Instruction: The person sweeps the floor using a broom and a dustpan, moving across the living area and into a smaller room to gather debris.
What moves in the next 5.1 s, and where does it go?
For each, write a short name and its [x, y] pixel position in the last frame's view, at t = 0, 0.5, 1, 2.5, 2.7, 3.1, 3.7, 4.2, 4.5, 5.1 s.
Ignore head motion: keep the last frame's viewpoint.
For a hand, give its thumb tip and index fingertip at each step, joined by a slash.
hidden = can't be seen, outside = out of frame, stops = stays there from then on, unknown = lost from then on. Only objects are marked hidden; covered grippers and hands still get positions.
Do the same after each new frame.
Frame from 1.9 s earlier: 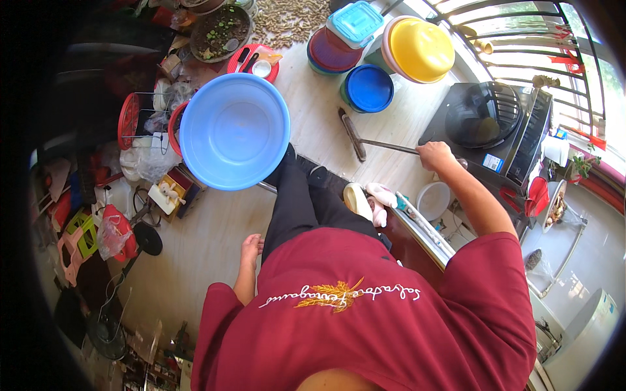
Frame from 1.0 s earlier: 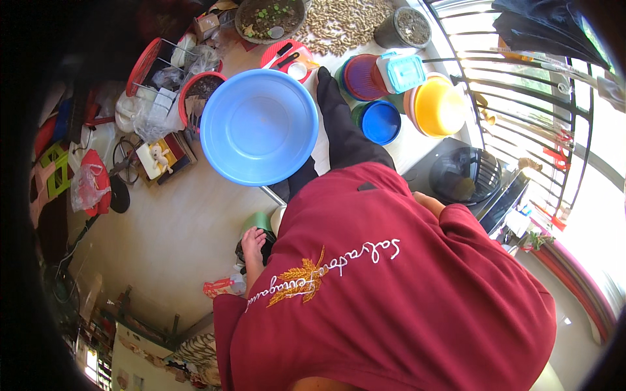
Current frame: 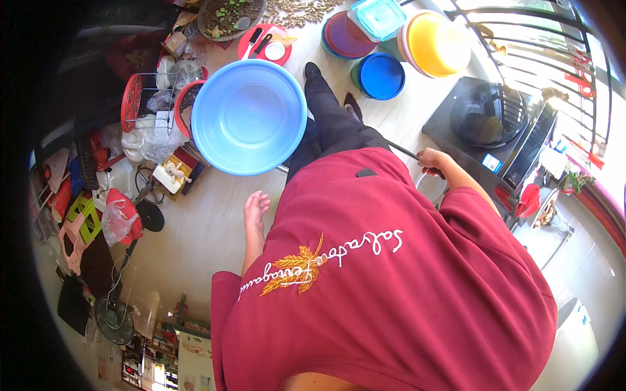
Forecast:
long-handled broom: [399, 149] [400, 144] [370, 160] [336, 179] [338, 178] [342, 177] [331, 171] [355, 182] [351, 169] [340, 167]
left hand: [257, 194]/[261, 192] [258, 189]/[261, 188] [264, 223]/[266, 222] [239, 220]/[241, 220] [236, 223]/[238, 223] [242, 220]/[244, 220] [239, 225]/[240, 226] [266, 225]/[267, 225] stops
right hand: [423, 163]/[417, 156] [442, 182]/[438, 172] [404, 204]/[404, 194] [360, 236]/[365, 227] [360, 235]/[365, 226] [360, 235]/[364, 225] [345, 214]/[345, 206] [366, 224]/[367, 218] [362, 215]/[361, 208] [343, 218]/[343, 213]

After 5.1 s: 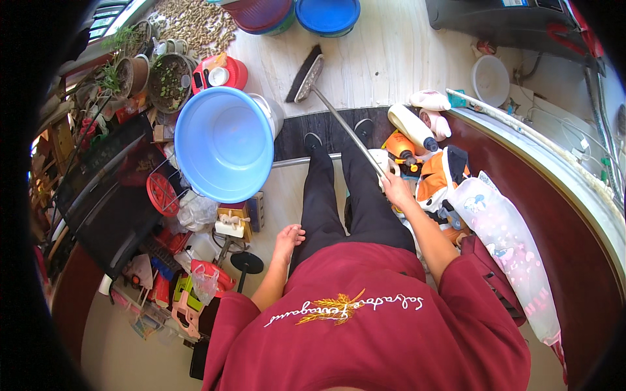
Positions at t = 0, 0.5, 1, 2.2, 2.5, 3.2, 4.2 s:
long-handled broom: [342, 122] [329, 120] [333, 116] [431, 89] [378, 105] [356, 101] [341, 152]
right hand: [383, 178]/[383, 172] [361, 171]/[360, 167] [359, 172]/[356, 172] [452, 131]/[455, 129] [386, 144]/[390, 138] [402, 153]/[396, 134] [391, 196]/[382, 174]

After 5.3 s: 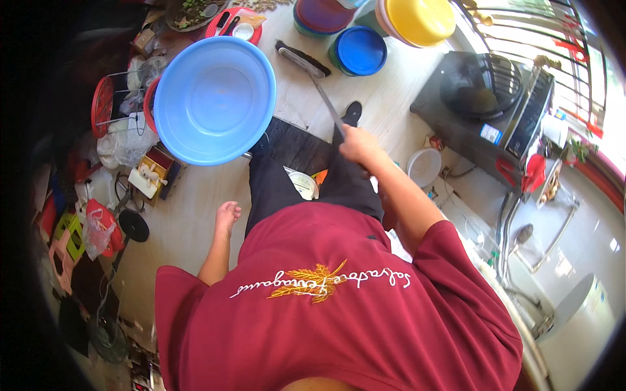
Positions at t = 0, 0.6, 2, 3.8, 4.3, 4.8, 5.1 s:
long-handled broom: [328, 102] [336, 93] [351, 137] [350, 138] [337, 132] [330, 145] [331, 162]
left hand: [235, 202]/[238, 203] [384, 135]/[378, 129] [408, 186]/[407, 172] [402, 183]/[402, 173] [404, 179]/[404, 169] [405, 190]/[403, 180] [399, 200]/[397, 190]
right hand: [348, 147]/[348, 135] [347, 117]/[345, 115] [377, 138]/[379, 136] [394, 126]/[387, 124] [384, 121]/[370, 114] [364, 130]/[362, 128] [361, 138]/[353, 133]

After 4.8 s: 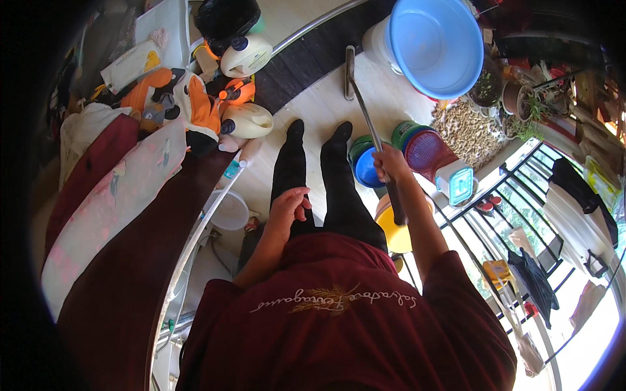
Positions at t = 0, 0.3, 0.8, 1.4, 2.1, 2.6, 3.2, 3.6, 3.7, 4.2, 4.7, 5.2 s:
long-handled broom: [365, 114] [353, 109] [335, 60] outside outside outside outside outside outside outside hidden outside
left hand: [301, 194]/[309, 191] [288, 186]/[297, 183] [306, 164]/[314, 162] [338, 136]/[348, 133] [349, 123]/[357, 120] [306, 50]/[317, 53] [250, 26]/[263, 28] [235, 32]/[246, 34] [232, 33]/[243, 35] [226, 36]/[239, 38] [259, 4]/[271, 6] outside
right hand: [373, 155]/[373, 154] [387, 152]/[384, 144] [362, 59]/[373, 60] outside outside outside outside outside outside outside outside outside

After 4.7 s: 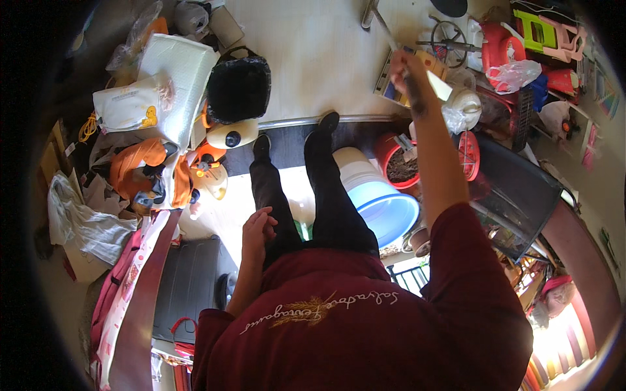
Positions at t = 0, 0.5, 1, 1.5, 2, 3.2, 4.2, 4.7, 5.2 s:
long-handled broom: [387, 34] [374, 99] [377, 64] [307, 98] outside [397, 75] outside outside outside
left hand: [265, 213]/[272, 209] [316, 198]/[321, 194] [283, 188]/[290, 184] [252, 198]/[260, 194] [278, 179]/[284, 174] [420, 109]/[420, 108] [416, 90]/[416, 90] [380, 61]/[382, 64] [360, 48]/[364, 50]
right hand: [400, 51]/[403, 61] [368, 111]/[369, 111] [381, 96]/[379, 91] [315, 102]/[318, 111] [403, 17]/[403, 23] [442, 87]/[433, 81] outside outside/[381, 1] outside

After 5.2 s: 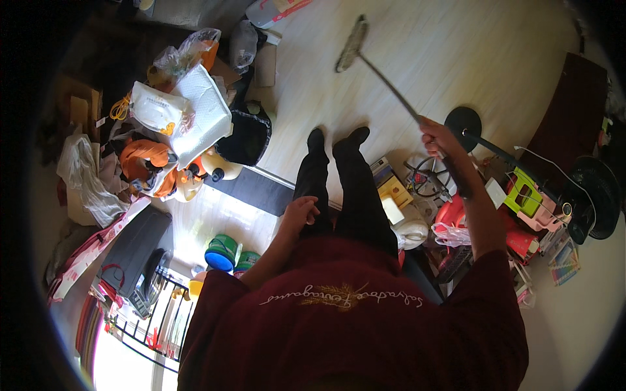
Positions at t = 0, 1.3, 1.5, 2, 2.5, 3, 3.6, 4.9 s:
long-handled broom: [393, 91] [357, 23] [398, 12] outside outside [480, 16] outside [359, 4]
left hand: [311, 201]/[317, 199] [350, 68]/[352, 73] [327, 27]/[330, 35] [332, 1]/[336, 9] outside outside outside outside
right hand: [421, 126]/[415, 120] [376, 47]/[370, 47] [423, 36]/[416, 36] outside outside [514, 47]/[516, 58] [492, 15]/[494, 26] [394, 23]/[402, 40]

